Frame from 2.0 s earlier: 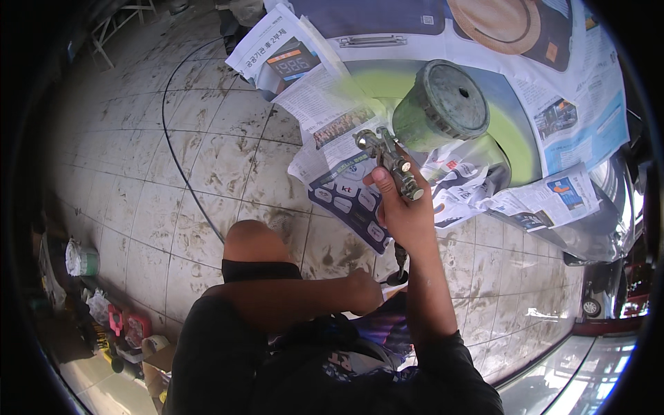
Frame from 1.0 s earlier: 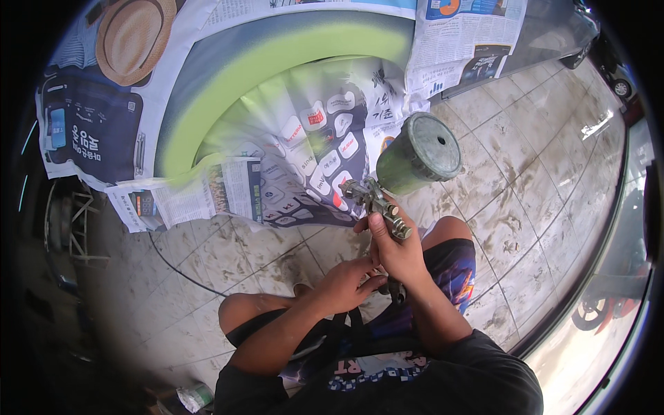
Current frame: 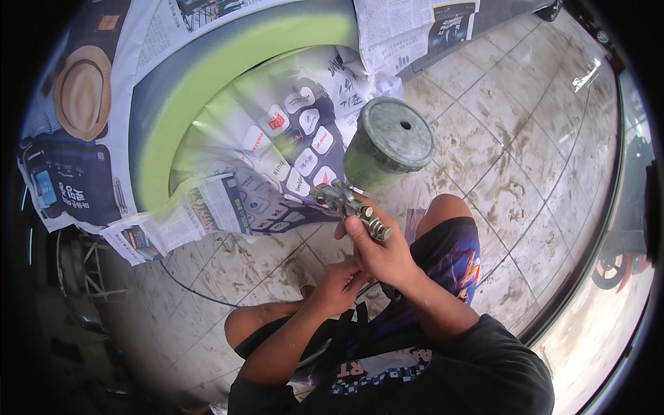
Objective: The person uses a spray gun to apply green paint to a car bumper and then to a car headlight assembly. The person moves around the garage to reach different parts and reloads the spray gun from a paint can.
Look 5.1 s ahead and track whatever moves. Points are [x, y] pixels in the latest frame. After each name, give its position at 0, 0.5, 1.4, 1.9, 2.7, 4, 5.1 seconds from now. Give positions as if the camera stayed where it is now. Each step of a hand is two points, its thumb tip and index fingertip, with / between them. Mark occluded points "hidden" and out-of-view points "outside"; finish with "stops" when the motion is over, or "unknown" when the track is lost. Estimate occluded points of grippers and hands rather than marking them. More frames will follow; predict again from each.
metal spray gun with green paint cup: [368, 163] [371, 171] [323, 218] [366, 104] [353, 84] [409, 67] [243, 158]
left hand: [369, 272]/[371, 269] [351, 269]/[354, 258] [294, 234]/[289, 231] [300, 231]/[295, 225] [308, 233]/[305, 225] [325, 240]/[321, 230] [330, 287]/[323, 275]
right hand: [348, 219]/[346, 193] [339, 232]/[342, 198] [310, 271]/[313, 241] [303, 168]/[319, 120] [298, 146]/[314, 105] [360, 100]/[373, 81] [238, 230]/[236, 189]

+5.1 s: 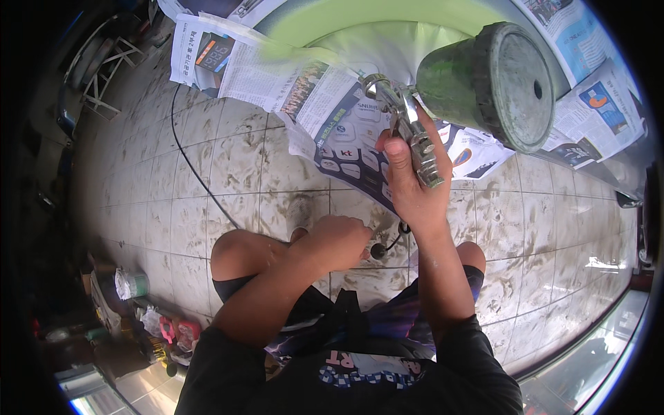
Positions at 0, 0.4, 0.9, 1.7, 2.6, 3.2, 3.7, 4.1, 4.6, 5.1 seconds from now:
metal spray gun with green paint cup: [454, 99] [344, 192] [312, 197] [341, 210] [320, 201] [313, 204] [316, 210] [324, 211] stops
left hand: [363, 254]/[361, 238] [306, 200]/[305, 183] [292, 204]/[287, 203] [323, 213]/[324, 208] [313, 211]/[323, 198] [304, 213]/[313, 205] [309, 217]/[317, 211] [318, 215]/[323, 213] stops
right hand: [384, 143]/[404, 108] [324, 239]/[329, 211] [305, 241]/[314, 217] [318, 239]/[331, 228] [318, 240]/[329, 225] [308, 246]/[323, 230] [309, 251]/[325, 237] [320, 252]/[336, 235] stops

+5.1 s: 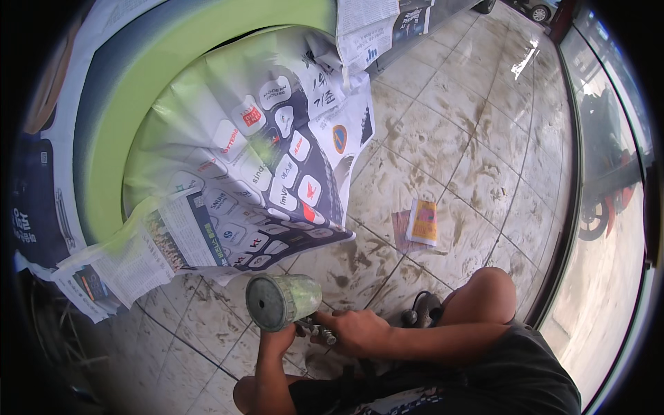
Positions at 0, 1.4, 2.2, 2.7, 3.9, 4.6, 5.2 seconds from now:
metal spray gun with green paint cup: [288, 306] [308, 300] [304, 303] [301, 304] [290, 308] [285, 303] [284, 305]
left hand: [292, 311]/[293, 301] [304, 314]/[304, 310] [301, 312]/[303, 310] [300, 313]/[298, 303] [291, 314]/[292, 305] [294, 309]/[293, 297] [290, 309]/[288, 296]

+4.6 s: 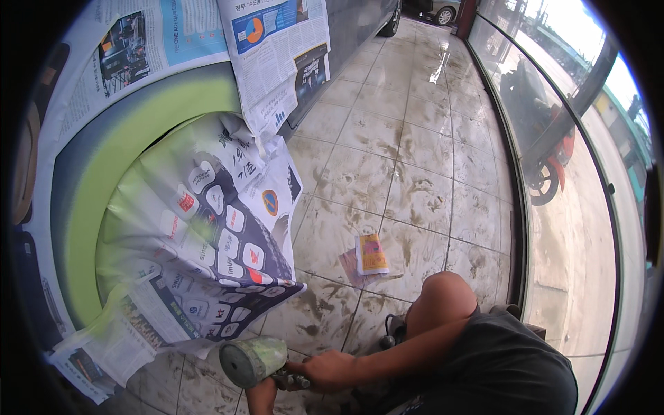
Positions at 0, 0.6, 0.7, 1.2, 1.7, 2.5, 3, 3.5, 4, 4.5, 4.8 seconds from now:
metal spray gun with green paint cup: [261, 362] [262, 364] [263, 364] [266, 366] [274, 374] [274, 373] [282, 356] [282, 354] [280, 362] [277, 365] [275, 368]
left hand: [272, 366]/[268, 355] [270, 367]/[264, 356] [270, 370]/[265, 358] [271, 368]/[268, 357] [278, 380]/[276, 371] [280, 380]/[278, 370] [287, 369]/[284, 365] [284, 369]/[283, 371] [285, 374]/[283, 371] [285, 377]/[275, 365] [285, 380]/[273, 366]
right hand: [302, 388]/[285, 364] [302, 387]/[286, 366] [301, 388]/[287, 367] [301, 391]/[290, 365] [313, 393]/[296, 369] [309, 395]/[300, 372] [303, 387]/[298, 367] [300, 389]/[296, 372] stops

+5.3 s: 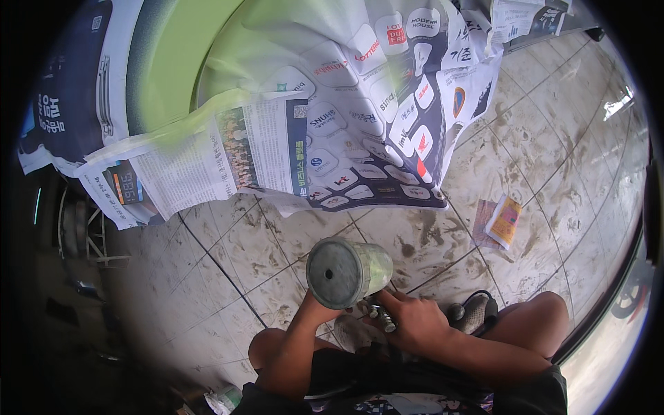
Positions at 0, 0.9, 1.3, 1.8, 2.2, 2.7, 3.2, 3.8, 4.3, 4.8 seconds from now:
metal spray gun with green paint cup: [354, 280] [365, 267] [363, 267] [364, 264] [368, 240] [448, 147] [445, 140] [431, 132] [516, 137] [551, 139]
left hand: [353, 299]/[352, 274] [361, 278]/[360, 266] [358, 280]/[362, 263] [357, 278]/[360, 261] [360, 263]/[362, 250] [424, 278]/[426, 272] [416, 269]/[423, 263] [413, 264]/[420, 262] [424, 277]/[428, 258] [438, 284]/[438, 270]
right hand: [374, 323]/[380, 296] [372, 316]/[382, 294] [371, 316]/[382, 294] [371, 314]/[380, 293] [375, 296]/[382, 266] [398, 215]/[408, 180] [389, 204]/[400, 172] [377, 209]/[393, 167] [471, 191]/[463, 163] [512, 197]/[498, 164]

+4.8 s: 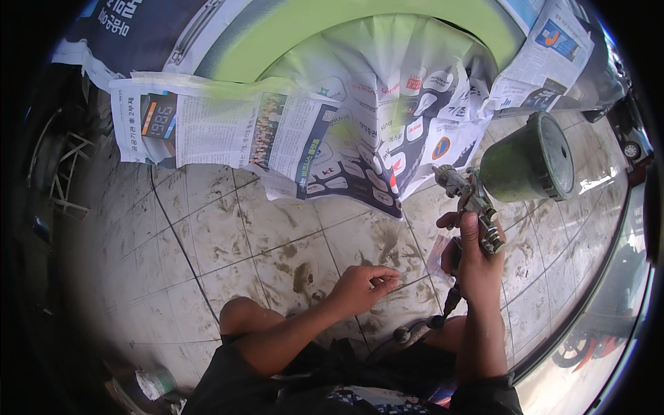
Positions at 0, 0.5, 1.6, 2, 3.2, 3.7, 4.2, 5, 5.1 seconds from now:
metal spray gun with green paint cup: [506, 178] [562, 208] [541, 349] [391, 398] [174, 269] [153, 199] hidden hidden hidden
left hand: [399, 285]/[400, 276] [450, 319]/[467, 316] [397, 333]/[413, 315] [397, 338]/[409, 321] [392, 342]/[401, 327] [390, 338]/[398, 321] [390, 336]/[399, 319] [391, 330]/[397, 315] [392, 330]/[399, 314]
right hand: [472, 209]/[466, 191] [501, 273]/[510, 200] [359, 404]/[460, 252] [269, 407]/[411, 277] [157, 362]/[310, 259] [173, 298]/[284, 237] [479, 121]/[474, 158] [614, 73]/[593, 103] [616, 76]/[595, 96]

